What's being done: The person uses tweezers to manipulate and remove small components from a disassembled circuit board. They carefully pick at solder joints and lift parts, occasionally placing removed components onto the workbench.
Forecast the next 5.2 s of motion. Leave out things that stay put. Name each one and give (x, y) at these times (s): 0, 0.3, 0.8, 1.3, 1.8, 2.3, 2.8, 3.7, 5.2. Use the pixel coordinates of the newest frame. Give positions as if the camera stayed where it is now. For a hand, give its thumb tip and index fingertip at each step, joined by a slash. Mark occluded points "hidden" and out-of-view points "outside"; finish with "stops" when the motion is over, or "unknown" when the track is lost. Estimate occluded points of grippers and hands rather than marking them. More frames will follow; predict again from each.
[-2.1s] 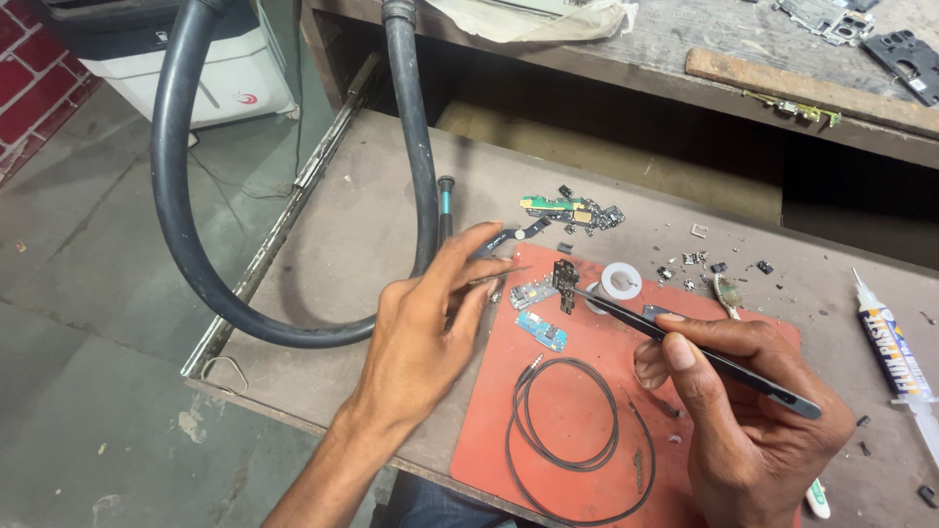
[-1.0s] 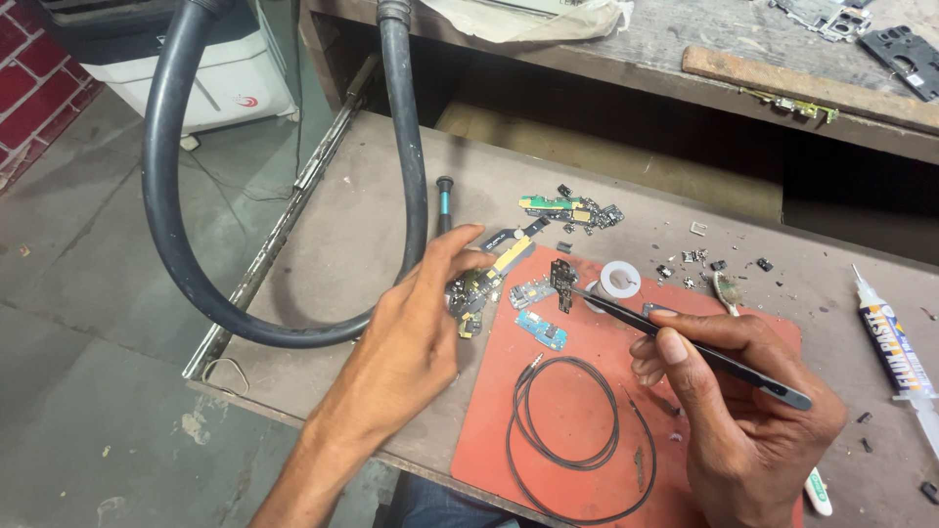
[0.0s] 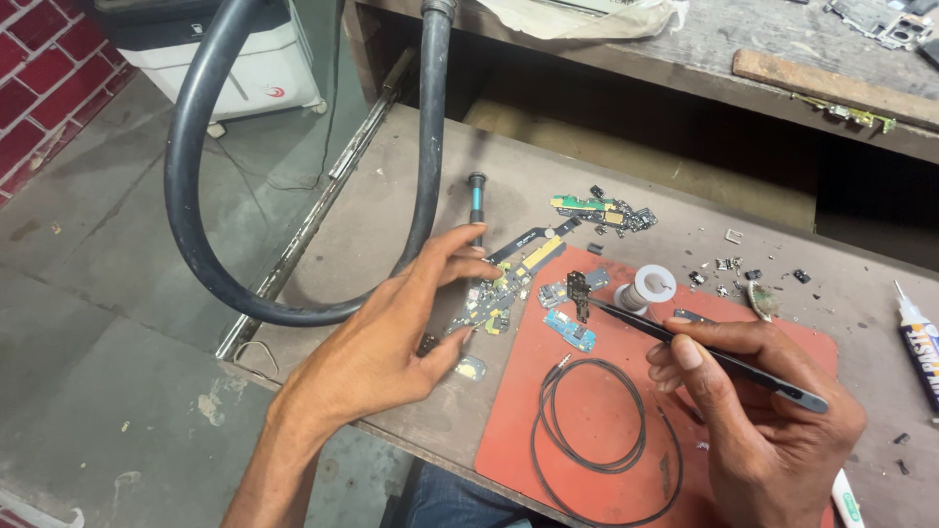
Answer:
dark circuit board with gold pads: (478, 305) (478, 304) (485, 291) (487, 291) (506, 290) (494, 306) (491, 310) (489, 306) hidden
left hand: (463, 341)/(478, 225) (471, 345)/(475, 223) (465, 330)/(464, 214) (479, 341)/(473, 260) (484, 328)/(488, 266) (458, 335)/(473, 226) (466, 345)/(480, 224) (471, 351)/(498, 252) (538, 327)/(568, 243)

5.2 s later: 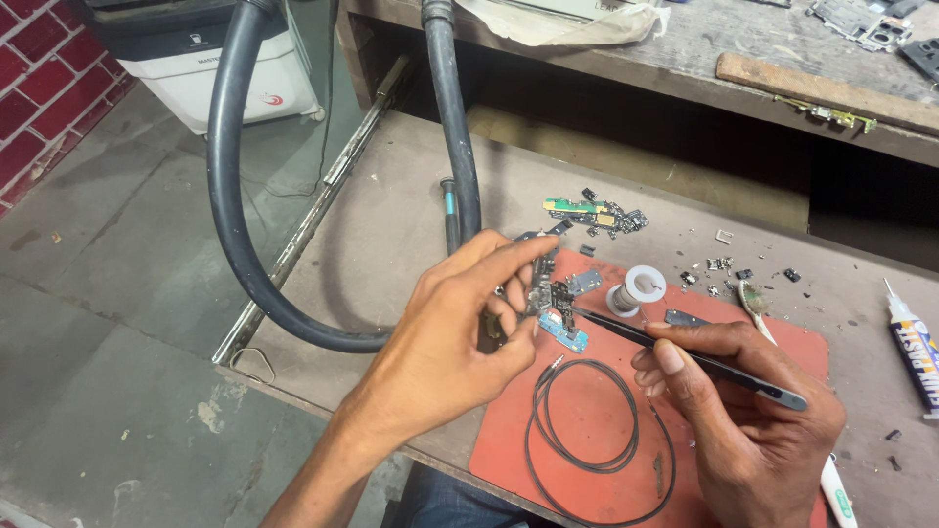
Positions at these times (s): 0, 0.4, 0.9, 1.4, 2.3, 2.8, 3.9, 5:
black metal tweezers: (690, 358) (682, 357) (686, 357) (810, 358) (925, 413) (857, 417) (860, 375) (861, 381)
small black circuit board: (559, 301) (562, 298) (578, 299) (612, 305) (692, 304) (700, 300) (700, 298) (710, 289)
left hand: (528, 328)/(557, 245) (555, 330)/(572, 243) (564, 327)/(587, 242) (583, 296)/(594, 260) (640, 304)/(640, 307) (663, 306)/(661, 287) (681, 308)/(699, 272) (689, 316)/(692, 272)
right hand: (672, 347)/(666, 332) (660, 350)/(653, 333) (659, 350)/(652, 337) (818, 342)/(804, 349) (924, 387)/(870, 357) (776, 376)/(787, 348) (801, 347)/(802, 323) (795, 356)/(796, 334)

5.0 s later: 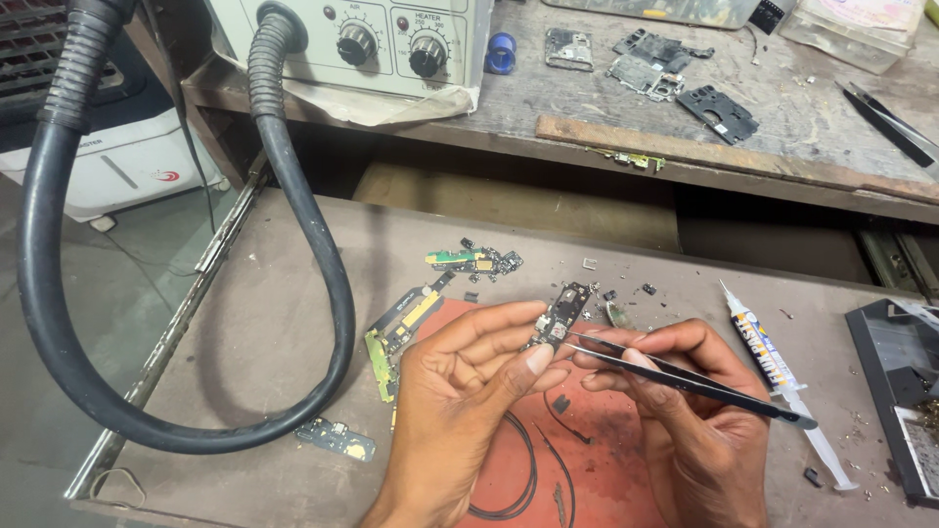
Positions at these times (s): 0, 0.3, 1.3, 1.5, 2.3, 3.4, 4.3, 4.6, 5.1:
black metal tweezers: (690, 380) (689, 380) (684, 413) (682, 398) (670, 403) (669, 381) (652, 369) (654, 371) (688, 412)
left hand: (539, 352)/(543, 309) (541, 353)/(548, 310) (540, 356)/(545, 313) (537, 356)/(543, 318) (537, 355)/(537, 316) (544, 359)/(547, 322) (542, 370)/(553, 334) (537, 364)/(545, 327) (537, 368)/(543, 330)
right hand: (640, 367)/(638, 347) (637, 368)/(638, 348) (621, 380)/(628, 367) (625, 378)/(627, 368) (617, 373)/(624, 367) (636, 370)/(635, 359) (636, 372)/(628, 356) (634, 369)/(631, 358) (629, 382)/(633, 371)

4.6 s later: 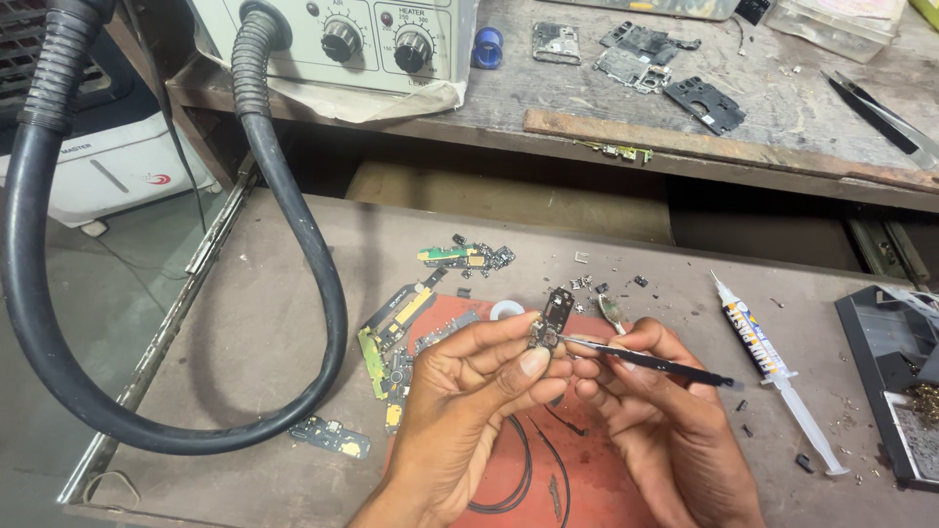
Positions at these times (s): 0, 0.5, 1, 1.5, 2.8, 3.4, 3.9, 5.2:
black metal tweezers: (647, 362) (681, 402) (672, 402) (672, 395) (674, 414) (669, 395) (656, 389) (644, 462)
small black circuit board: (550, 324) (549, 324) (549, 325) (549, 330) (549, 339) (554, 349) (551, 355) (545, 362)
left hand: (531, 358)/(539, 321) (530, 362)/(536, 324) (533, 364)/(536, 324) (533, 353)/(538, 327) (528, 363)/(533, 338) (535, 372)/(546, 345) (531, 378)/(543, 350) (522, 379)/(540, 357)
right hand: (628, 361)/(625, 351) (623, 374)/(626, 363) (616, 375)/(622, 363) (618, 378)/(622, 364) (617, 392)/(629, 382) (628, 392)/(630, 379) (630, 395)/(629, 374) (615, 435)/(637, 437)

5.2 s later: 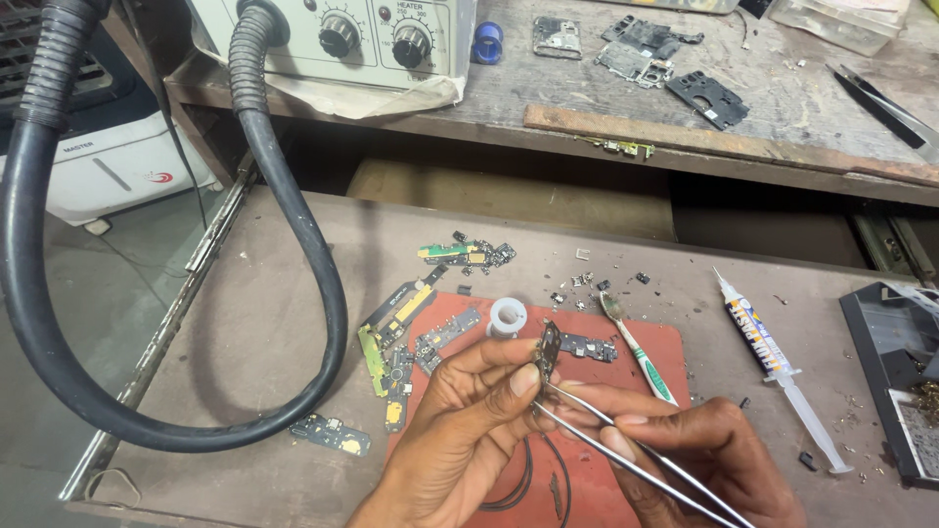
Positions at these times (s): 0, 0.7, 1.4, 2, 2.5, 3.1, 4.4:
black metal tweezers: (646, 461) (666, 449) (691, 403) (657, 378) (678, 433) (684, 416) (676, 436)
small black circuit board: (546, 361) (547, 349) (548, 348) (542, 339) (549, 354) (558, 364) (567, 354)
left hand: (523, 377)/(541, 355) (522, 370)/(535, 343) (524, 371)/(533, 344) (522, 363)/(530, 339) (529, 378)/(535, 350) (535, 387)/(544, 359) (544, 390)/(544, 350)
right hand: (617, 434)/(639, 436) (615, 409)/(629, 414) (628, 391)/(630, 374) (620, 379)/(620, 365) (611, 402)/(625, 399) (632, 405)/(636, 398) (634, 409)/(622, 381)

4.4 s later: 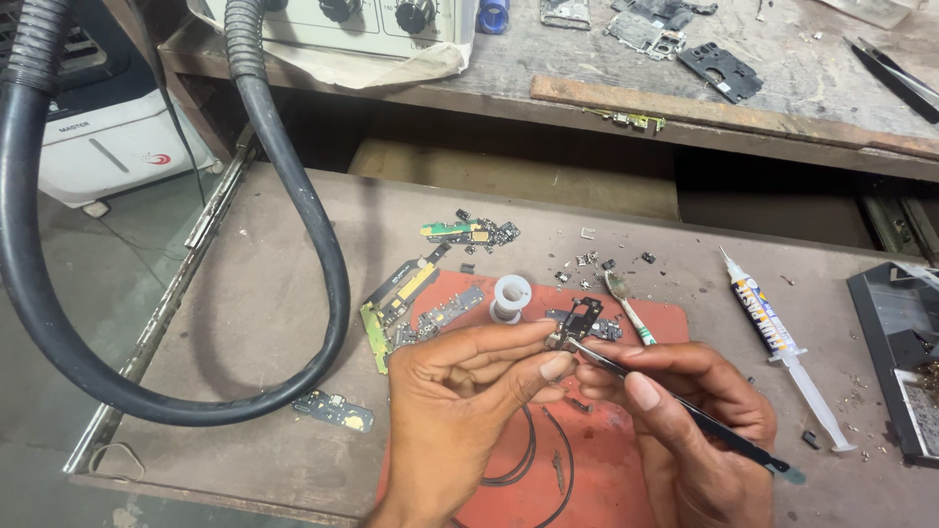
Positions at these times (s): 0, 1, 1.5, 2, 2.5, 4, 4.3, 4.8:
black metal tweezers: (684, 409) (623, 423) (645, 420) (630, 389) (602, 362) (585, 353) (586, 354) (587, 362)
small black circuit board: (574, 327) (579, 335) (562, 305) (547, 288) (572, 310) (564, 333) (566, 333) (573, 335)
left hand: (551, 364)/(551, 323) (556, 364)/(558, 330) (542, 338)/(544, 309) (528, 320)/(527, 285) (548, 339)/(553, 310) (544, 335)/(562, 310) stops
right hand: (641, 383)/(629, 355) (603, 445)/(609, 426) (594, 446)/(607, 353) (651, 449)/(596, 337) (601, 388)/(586, 347) (628, 367)/(598, 324) (631, 369)/(606, 325) (647, 358)/(610, 326)

